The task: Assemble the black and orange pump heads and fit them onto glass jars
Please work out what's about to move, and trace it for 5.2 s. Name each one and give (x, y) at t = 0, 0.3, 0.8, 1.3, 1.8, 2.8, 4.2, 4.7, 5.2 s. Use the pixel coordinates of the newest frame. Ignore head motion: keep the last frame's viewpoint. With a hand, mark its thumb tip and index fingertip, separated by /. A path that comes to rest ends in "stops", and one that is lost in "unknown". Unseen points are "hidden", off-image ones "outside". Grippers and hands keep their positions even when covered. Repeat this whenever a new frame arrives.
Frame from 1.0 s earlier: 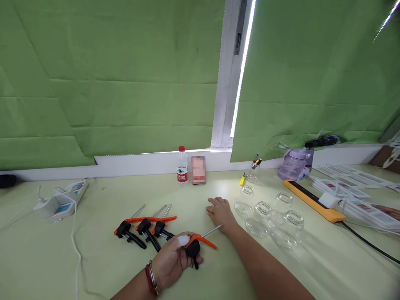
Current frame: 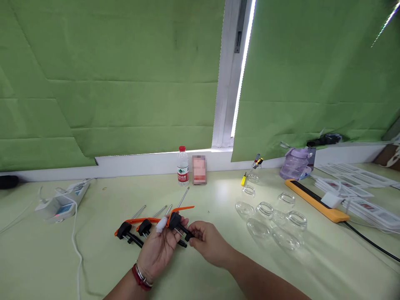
black and orange pump head: (176, 222) (178, 223) (177, 222) (175, 224) (174, 223) (175, 230) (184, 256) stops
black plastic pump tube: (189, 236) (195, 233) (197, 232) (195, 234) (194, 234) (200, 237) (202, 261) (202, 258) (202, 263)
left hand: (168, 217)/(174, 214) (173, 218)/(179, 214) (183, 225)/(184, 219) (185, 230)/(182, 218) (185, 230)/(181, 217) (178, 238)/(186, 222) (194, 265)/(193, 260) (195, 259)/(193, 260) (197, 260)/(190, 261)
right hand: (192, 241)/(187, 237) (195, 238)/(188, 236) (196, 235)/(187, 232) (195, 239)/(186, 240) (192, 240)/(184, 237) (197, 229)/(190, 232) (205, 266)/(205, 261) (203, 264)/(204, 259) (201, 266)/(202, 262)

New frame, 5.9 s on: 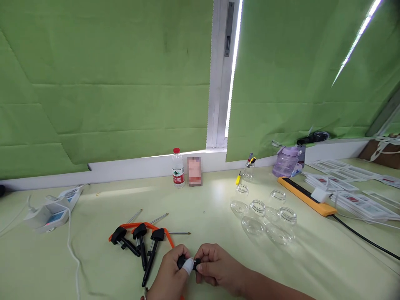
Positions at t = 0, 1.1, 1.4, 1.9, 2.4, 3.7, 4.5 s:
black and orange pump head: (181, 262) (191, 245) (188, 244) (189, 244) (192, 250) stops
black plastic pump tube: (198, 263) (202, 278) (203, 282) (204, 283) (201, 280) hidden hidden
tiny metal nut: (204, 212) (204, 212) (204, 212) (204, 212) (204, 212) (203, 211) (198, 234)
left hand: (191, 262)/(189, 266) (194, 278)/(189, 235) (194, 274)/(193, 235) (195, 283)/(195, 234) (202, 290)/(194, 235) (190, 229)/(196, 233) (193, 230)/(198, 238)
right hand: (196, 267)/(198, 263) (195, 247)/(199, 261) (193, 253)/(195, 261) (192, 256)/(192, 261) (194, 250)/(194, 268) (205, 213)/(203, 212) (198, 240)/(195, 237)

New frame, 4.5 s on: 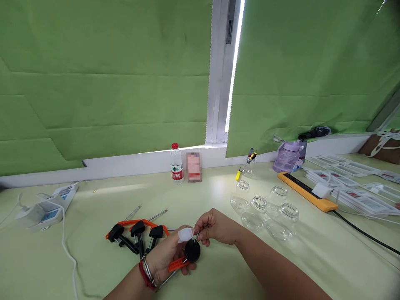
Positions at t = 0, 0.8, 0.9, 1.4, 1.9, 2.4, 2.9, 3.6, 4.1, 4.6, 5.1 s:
right hand: (197, 240)/(194, 237) (194, 251)/(192, 241) (194, 251)/(192, 241) (194, 254)/(193, 242) (192, 260)/(193, 243) (192, 261)/(193, 243) (194, 258)/(193, 243) stops

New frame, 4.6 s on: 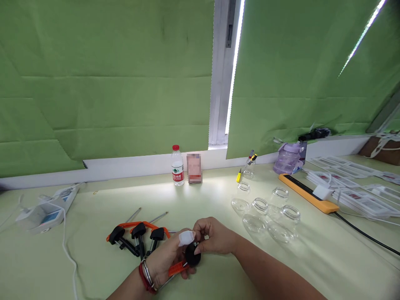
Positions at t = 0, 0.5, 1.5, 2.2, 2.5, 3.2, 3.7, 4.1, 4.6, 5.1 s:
black and orange pump head: (192, 254) (192, 254) (192, 253) (192, 255) (192, 256) (193, 255) (187, 225) (191, 216) (196, 225) (187, 230)
black plastic pump tube: hidden hidden hidden hidden hidden hidden hidden (203, 244) (206, 231) (197, 234)
black and orange pump head: (117, 234) (117, 234) (117, 234) (117, 234) (117, 234) (117, 234) (117, 234) (117, 234) (117, 234) (101, 232)
black and orange pump head: (138, 231) (138, 231) (138, 231) (138, 231) (138, 231) (138, 231) (138, 231) (138, 231) (133, 232) (115, 226)
black and orange pump head: (157, 235) (157, 235) (157, 235) (157, 235) (157, 235) (157, 235) (157, 235) (157, 235) (162, 236) (145, 225)
left hand: (194, 233)/(198, 243) (194, 232)/(197, 243) (193, 229)/(198, 247) (195, 235)/(197, 242) (195, 236)/(197, 244) (193, 231)/(198, 247) (183, 242)/(190, 215) (197, 252)/(187, 209) (168, 228)/(165, 215) (150, 217)/(147, 212)
right hand: (196, 258)/(198, 243) (196, 258)/(196, 243) (196, 257)/(195, 244) (196, 256)/(195, 246) (198, 255)/(194, 247) (198, 252)/(194, 244) (195, 221)/(192, 242) (193, 235)/(200, 239) (207, 238)/(210, 238) (198, 239)/(191, 235)

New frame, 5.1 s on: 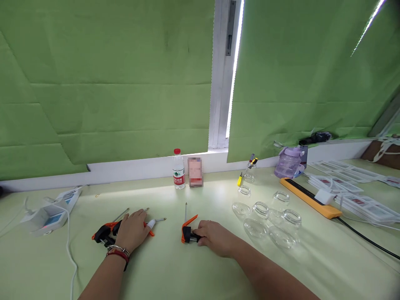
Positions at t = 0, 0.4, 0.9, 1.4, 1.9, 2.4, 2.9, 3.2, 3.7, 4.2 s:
black and orange pump head: (188, 233) (187, 231) (187, 232) (185, 233) (179, 229) (173, 222) (173, 221) (178, 225) stops
black plastic pump tube: (198, 238) (197, 236) (206, 238) (205, 234) (197, 227) (191, 218) (191, 216) (197, 223) stops
black and orange pump head: (146, 228) (146, 227) (133, 227) stops
clear glass jar: (242, 203) (242, 203) (242, 203) (243, 198) (225, 201) (214, 207) (210, 213) (199, 220) stops
left hand: (151, 221)/(148, 215) (150, 220)/(148, 215) (165, 221)/(164, 209) (181, 244)/(188, 223) (177, 238)/(182, 221) (176, 230)/(176, 214) (177, 229)/(176, 214) (183, 234)/(182, 218) (185, 236)/(184, 219) (184, 232)/(183, 215)
right hand: (199, 243)/(192, 238) (199, 241)/(193, 239) (224, 196)/(225, 183) (231, 195)/(254, 186) (220, 207)/(230, 195) (217, 209)/(220, 195) (216, 203)/(214, 201) (207, 211)/(205, 208) stops

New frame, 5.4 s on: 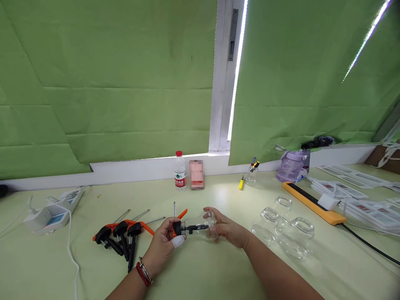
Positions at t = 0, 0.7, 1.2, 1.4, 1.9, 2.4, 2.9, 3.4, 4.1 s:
right hand: (211, 228)/(205, 211) (212, 212)/(205, 225) (212, 214)/(205, 226) (212, 211)/(210, 235) (211, 218)/(204, 223) (211, 223)/(204, 215) (213, 212)/(212, 237) (212, 225)/(204, 218) (213, 231)/(204, 214)

